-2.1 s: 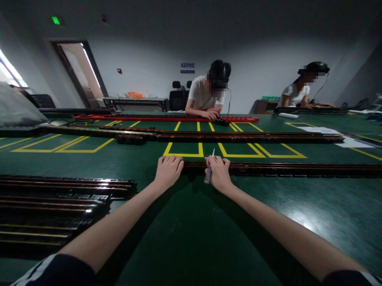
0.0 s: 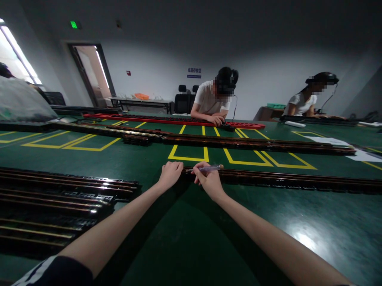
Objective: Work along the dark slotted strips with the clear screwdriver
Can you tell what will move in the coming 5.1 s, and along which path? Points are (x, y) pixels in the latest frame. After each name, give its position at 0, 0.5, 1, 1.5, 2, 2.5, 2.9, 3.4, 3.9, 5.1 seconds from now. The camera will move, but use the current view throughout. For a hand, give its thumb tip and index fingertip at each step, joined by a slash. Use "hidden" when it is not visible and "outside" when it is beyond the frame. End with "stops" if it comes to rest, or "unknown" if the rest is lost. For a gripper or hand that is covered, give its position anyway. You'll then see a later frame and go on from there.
clear-handled screwdriver: (207, 169) (213, 167) (213, 168) (216, 168) (221, 169) (225, 168) (230, 168) stops
left hand: (182, 163)/(183, 173) (182, 163)/(183, 174) (183, 163)/(183, 174) (182, 164)/(183, 173) (183, 164)/(184, 174) (184, 164)/(184, 174) (184, 165)/(184, 175) (184, 164)/(183, 175) (190, 166)/(191, 166) (189, 172)/(193, 166)
right hand: (193, 168)/(194, 171) (197, 166)/(198, 170) (195, 168)/(198, 171) (198, 168)/(200, 170) (203, 168)/(204, 171) (208, 166)/(209, 171) (213, 164)/(213, 170) stops

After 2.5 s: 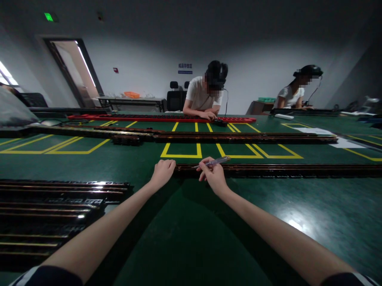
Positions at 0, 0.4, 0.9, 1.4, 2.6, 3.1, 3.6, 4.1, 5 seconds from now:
left hand: (175, 161)/(175, 172) (175, 162)/(175, 172) (175, 161)/(175, 172) (181, 162)/(183, 162) (180, 168)/(184, 163) (176, 167)/(184, 163) (185, 170)/(184, 164) (186, 169)/(182, 164) (180, 168)/(185, 164)

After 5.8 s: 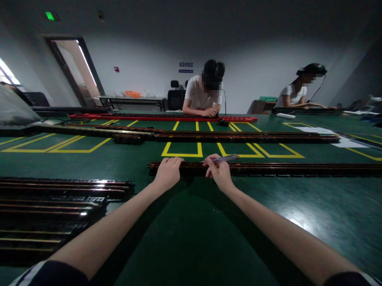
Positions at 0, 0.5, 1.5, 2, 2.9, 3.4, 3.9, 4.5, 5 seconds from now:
long dark slotted strip: (264, 170) (264, 170) (264, 170) (262, 170) (256, 170) (255, 170) stops
left hand: (176, 166)/(184, 161) (182, 167)/(184, 163) (189, 169)/(183, 164) (186, 168)/(184, 163) (179, 167)/(186, 161) (177, 166)/(186, 161) (189, 169)/(184, 162) (189, 169)/(183, 163) (185, 167)/(184, 161)

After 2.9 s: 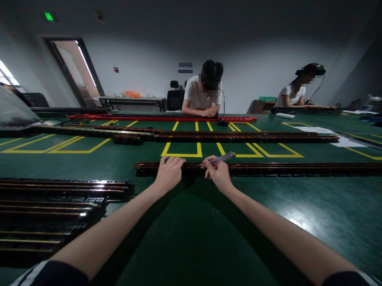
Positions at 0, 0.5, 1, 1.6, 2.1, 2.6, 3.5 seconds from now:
long dark slotted strip: (255, 170) (254, 169) (255, 169) (254, 170) (252, 170) (248, 170) (245, 169)
left hand: (178, 167)/(186, 162) (177, 167)/(185, 161) (189, 170)/(184, 163) (188, 169)/(182, 163) (184, 168)/(184, 161) (180, 167)/(185, 161) (177, 167)/(186, 161)

